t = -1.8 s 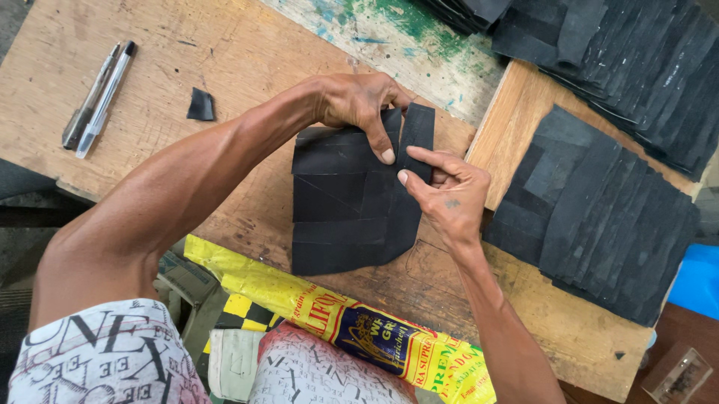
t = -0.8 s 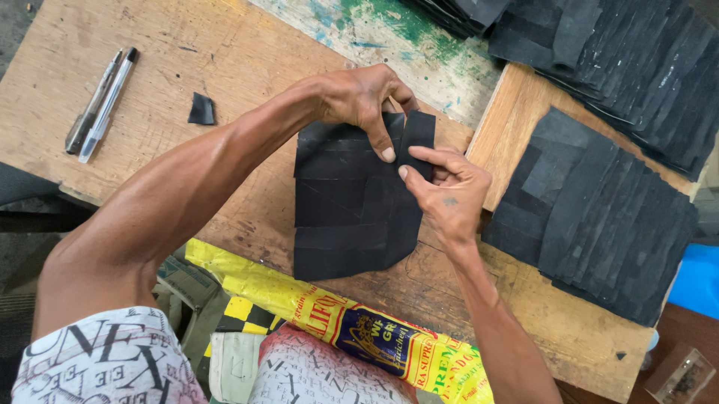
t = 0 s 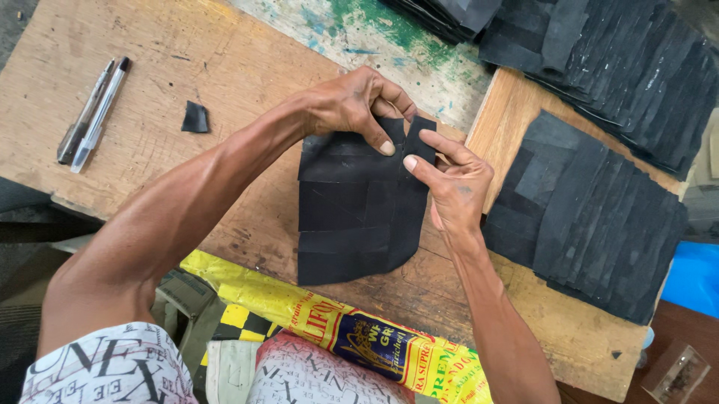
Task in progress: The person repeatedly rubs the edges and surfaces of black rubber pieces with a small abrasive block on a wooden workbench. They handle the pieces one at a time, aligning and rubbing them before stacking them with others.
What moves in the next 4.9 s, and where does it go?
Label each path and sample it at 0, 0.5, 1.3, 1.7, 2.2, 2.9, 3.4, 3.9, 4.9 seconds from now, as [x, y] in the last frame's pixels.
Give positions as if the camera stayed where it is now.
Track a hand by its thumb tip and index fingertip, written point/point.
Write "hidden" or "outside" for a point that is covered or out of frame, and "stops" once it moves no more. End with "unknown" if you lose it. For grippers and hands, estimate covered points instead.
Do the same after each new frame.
black rubber patchwork sheet: [361, 208] [360, 209] [361, 214] [361, 213] [363, 215] [361, 220] [357, 213] [354, 206] [352, 178]
left hand: [383, 155]/[412, 121] [384, 156]/[412, 115] [391, 150]/[409, 110] [392, 143]/[407, 109] [396, 140]/[407, 107] [400, 138]/[409, 118] [374, 155]/[392, 119] [368, 161]/[393, 120] [365, 240]/[369, 204]
right hand: [409, 163]/[422, 135] [408, 169]/[419, 134] [417, 148]/[424, 130] [416, 141]/[422, 128] [416, 142]/[421, 126] [407, 144]/[413, 123] [396, 166]/[395, 167] [381, 176]/[390, 149] [391, 225]/[422, 166]

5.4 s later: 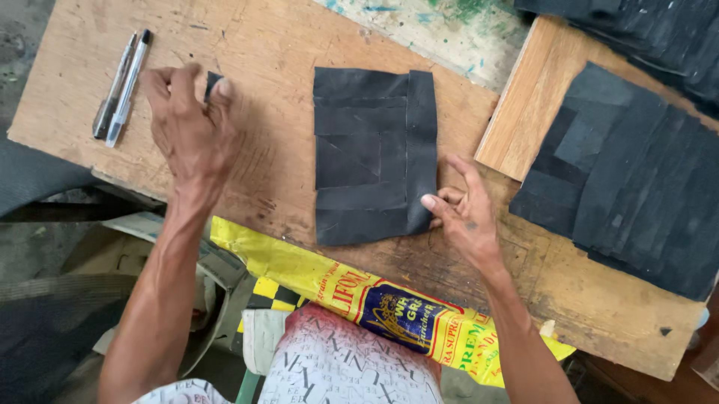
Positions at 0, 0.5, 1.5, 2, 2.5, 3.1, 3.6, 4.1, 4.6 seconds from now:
black rubber patchwork sheet: [374, 155] [362, 140] [354, 176] [355, 175] [362, 172] [386, 138] [390, 135] [390, 134] [396, 136]
small black abrasive block: [212, 85] hidden hidden hidden [308, 89] hidden hidden hidden hidden
left hand: [228, 79]/[207, 73] [298, 144]/[302, 142] [382, 131]/[367, 139] [390, 127]/[377, 133] [308, 93]/[294, 92] [340, 173]/[326, 182] [338, 158]/[328, 165] [345, 141]/[331, 147] [331, 145]/[314, 158]
right hand: [423, 199]/[447, 154] [401, 194]/[428, 151] [399, 169]/[396, 157] [398, 168]/[396, 156] [407, 169]/[429, 128] [359, 174]/[362, 163] [362, 175]/[363, 165] [362, 173]/[362, 160] [355, 180]/[357, 149]

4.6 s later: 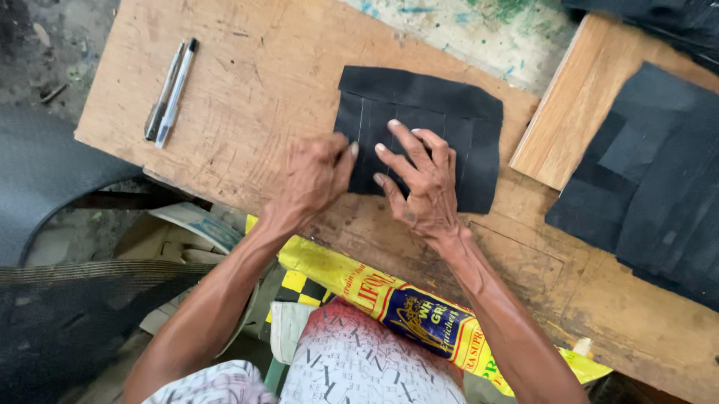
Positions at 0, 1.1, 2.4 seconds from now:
left hand: [355, 147]/[339, 159] [357, 125]/[343, 137] [340, 184]/[325, 195]

